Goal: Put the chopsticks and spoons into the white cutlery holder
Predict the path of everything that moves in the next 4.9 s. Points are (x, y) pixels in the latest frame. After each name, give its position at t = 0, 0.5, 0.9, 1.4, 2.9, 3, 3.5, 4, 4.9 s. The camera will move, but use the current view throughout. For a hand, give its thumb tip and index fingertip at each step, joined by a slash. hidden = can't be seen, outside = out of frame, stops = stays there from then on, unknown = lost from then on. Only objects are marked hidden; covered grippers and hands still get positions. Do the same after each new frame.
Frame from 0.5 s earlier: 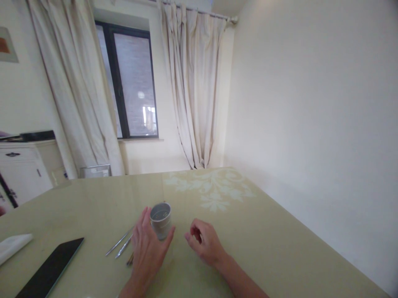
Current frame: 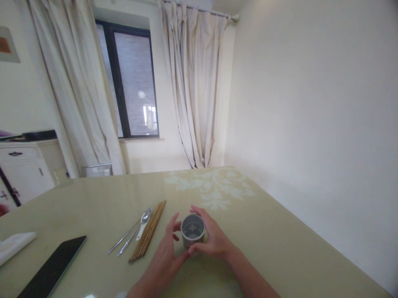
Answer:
white cutlery holder: (193, 233) (190, 252) (190, 255) stops
wooden chopstick: hidden hidden (160, 223) (201, 211) (185, 225) stops
wooden chopstick: hidden hidden hidden hidden (180, 213) (184, 215) (223, 198) (197, 219) (188, 224)
left hand: (188, 246)/(176, 214) (150, 229)/(151, 231) (156, 230)/(154, 236) (178, 227)/(180, 230) (175, 221)/(175, 232) (179, 222)/(178, 231) (152, 224)/(154, 225) (151, 230)/(149, 233) (181, 232)/(180, 239)
right hand: (188, 256)/(191, 208) (188, 281)/(185, 217) (209, 248)/(192, 210) (198, 209)/(194, 213) (195, 213)/(190, 223) (192, 216)/(188, 221) (227, 195)/(223, 196) (194, 219)/(196, 222) (190, 219)/(189, 225)

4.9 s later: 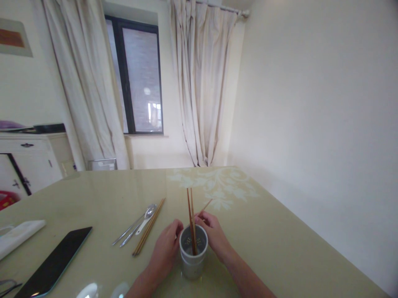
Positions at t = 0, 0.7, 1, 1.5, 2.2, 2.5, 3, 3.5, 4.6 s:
wooden chopstick: (198, 214) (210, 212) (201, 219) (190, 219) stops
wooden chopstick: hidden hidden hidden (173, 216) (231, 201) (209, 216) (203, 218) (197, 216) (197, 216)
wooden chopstick: hidden hidden hidden hidden hidden hidden (164, 224) (171, 222) (224, 206)
left hand: (184, 229)/(183, 236) (151, 225)/(151, 225) (152, 225)/(151, 228) (170, 222)/(170, 224) (148, 223)/(150, 222) (149, 224)/(147, 226) (157, 228)/(156, 232) (167, 224)/(166, 230) (145, 224)/(147, 225)
right hand: (193, 216)/(192, 222) (211, 206)/(206, 200) (198, 214)/(194, 220) (199, 212)/(195, 222) (240, 193)/(236, 188) (211, 205)/(206, 200) (205, 210)/(196, 208) (200, 212)/(193, 217) (235, 195)/(232, 189)

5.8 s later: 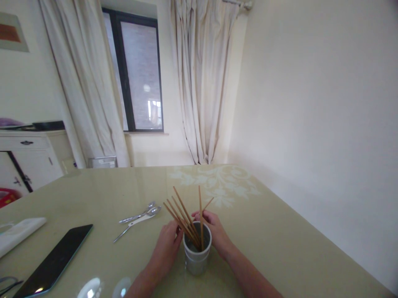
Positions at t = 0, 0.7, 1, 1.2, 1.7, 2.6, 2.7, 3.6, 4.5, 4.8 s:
wooden chopstick: (198, 214) (227, 205) (227, 205) (223, 207) (226, 205) (226, 210) (223, 208) (215, 222) stops
left hand: (186, 226)/(187, 229) (188, 225)/(192, 228) (188, 226)/(191, 231) (188, 225)/(193, 229) (190, 225)/(194, 230) (191, 226)/(195, 229) (190, 225)/(195, 228) (195, 231)/(200, 229) (137, 217)/(139, 217) (138, 216)/(140, 218)
right hand: (195, 214)/(192, 219) (232, 196)/(227, 191) (232, 198)/(226, 192) (225, 201)/(222, 192) (229, 202)/(224, 192) (229, 210)/(223, 209) (227, 208)/(221, 207) (213, 206)/(224, 195) (205, 208)/(207, 218) (209, 207)/(205, 212)

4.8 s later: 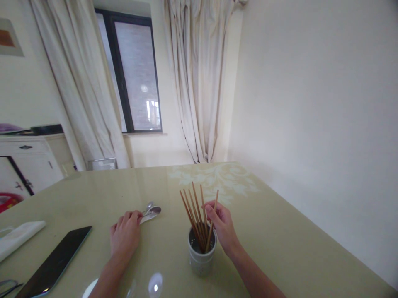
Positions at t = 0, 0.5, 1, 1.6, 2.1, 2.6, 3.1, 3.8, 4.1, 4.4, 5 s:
white cutlery holder: (202, 250) (202, 250) (202, 250) (196, 242) stops
wooden chopstick: (212, 221) (207, 207) stops
metal spoon: (144, 214) (195, 216) (247, 197) (208, 219) stops
white ceramic spoon: (147, 218) (147, 218) (147, 218) (147, 218) (148, 213) (156, 213) (193, 230) (199, 233) stops
long thin metal spoon: (147, 209) (147, 209) (147, 209) (147, 209) (147, 209) (147, 209) (147, 209) (141, 217) (145, 204) (151, 211) (182, 212)
left hand: (138, 217)/(140, 218) (189, 223)/(190, 225) (187, 232)/(197, 221) (196, 246)/(192, 217) (144, 217)/(144, 214) (153, 212)/(153, 214) (187, 232)/(186, 233) (137, 220)/(138, 224) (144, 207)/(143, 209) (153, 211)/(151, 211) (186, 223)/(184, 221)
right hand: (207, 205)/(203, 211) (198, 209)/(194, 216) (260, 186)/(258, 186) (211, 209)/(210, 199) (217, 205)/(213, 211) (224, 203)/(220, 208) (207, 230)/(201, 223) (203, 218)/(194, 211) (209, 215)/(203, 203) (212, 214)/(208, 203) (214, 213)/(212, 201)

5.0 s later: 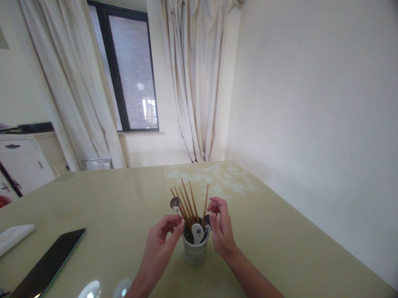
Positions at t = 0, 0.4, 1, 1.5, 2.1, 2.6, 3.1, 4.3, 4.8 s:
white cutlery holder: (195, 243) (195, 244) (192, 221) (219, 201) (232, 199) (232, 199) (232, 199) (231, 199) (194, 218)
wooden chopstick: (182, 213) (183, 209) (181, 192) (212, 177) (227, 176) (227, 176) (227, 176) (225, 176) (184, 193)
wooden chopstick: (184, 210) (185, 207) (183, 191) hidden hidden hidden hidden hidden (186, 191)
wooden chopstick: (187, 209) (188, 206) (186, 190) hidden hidden hidden hidden hidden (189, 190)
wooden chopstick: (189, 205) (189, 203) (187, 188) (218, 174) (233, 173) (233, 173) (233, 173) (231, 173) (190, 188)
wooden chopstick: (194, 204) (194, 203) (191, 188) (221, 175) (236, 173) (236, 173) (236, 173) (234, 173) (194, 188)
wooden chopstick: (205, 207) (204, 205) (201, 187) (229, 178) (244, 177) (244, 177) (244, 177) (243, 176) (203, 188)
metal spoon: (206, 226) (204, 223) (201, 204) (227, 192) (241, 189) (241, 189) (241, 189) (240, 189) (203, 205)
white ceramic spoon: (198, 233) (196, 231) (193, 211) (219, 194) (233, 190) (233, 190) (233, 190) (233, 191) (195, 211)
long thin metal spoon: (180, 213) (184, 216) (183, 199) (213, 182) (228, 179) (228, 179) (228, 179) (226, 181) (185, 199)
left hand: (184, 223)/(182, 221) (192, 242)/(185, 218) (188, 232)/(187, 213) (181, 218)/(178, 228) (177, 211)/(167, 224) (175, 212)/(167, 225) (191, 232)/(193, 232) (178, 219)/(182, 216) (172, 207)/(175, 205)
right hand: (213, 213)/(210, 200) (204, 213)/(204, 218) (186, 227)/(194, 206) (213, 202)/(222, 196) (224, 191)/(252, 183) (193, 221)/(183, 214) (195, 225)/(186, 212) (222, 196)/(232, 192) (184, 225)/(193, 208)

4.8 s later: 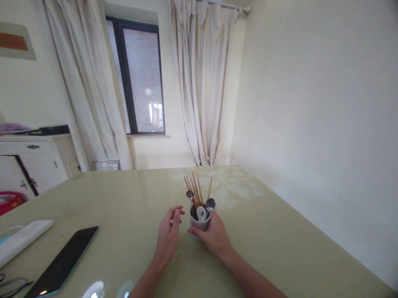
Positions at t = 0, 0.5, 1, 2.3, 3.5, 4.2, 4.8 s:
white cutlery holder: (200, 222) (195, 229) stops
wooden chopstick: (191, 196) (186, 205) (185, 203) (141, 213) (157, 237) stops
wooden chopstick: (197, 191) (191, 197) (191, 198) hidden hidden hidden hidden
wooden chopstick: (200, 191) (194, 197) (195, 198) hidden hidden hidden hidden
wooden chopstick: (210, 192) (204, 198) (205, 199) hidden hidden hidden hidden
metal spoon: (210, 209) (204, 215) (205, 217) hidden hidden hidden hidden
white ceramic spoon: (201, 214) (195, 222) stops
long thin metal spoon: (192, 202) (185, 208) (182, 209) stops
left hand: (179, 209)/(182, 208) (184, 184)/(185, 189) (189, 189)/(188, 194) (151, 175)/(147, 179) (179, 200)/(180, 202) (184, 186)/(179, 182) (173, 173)/(167, 159)
right hand: (191, 228)/(200, 211) (184, 245)/(192, 219) (226, 208)/(217, 193) (170, 200)/(179, 201) (184, 187)/(186, 179) (184, 186)/(185, 182) (183, 184)/(184, 187)

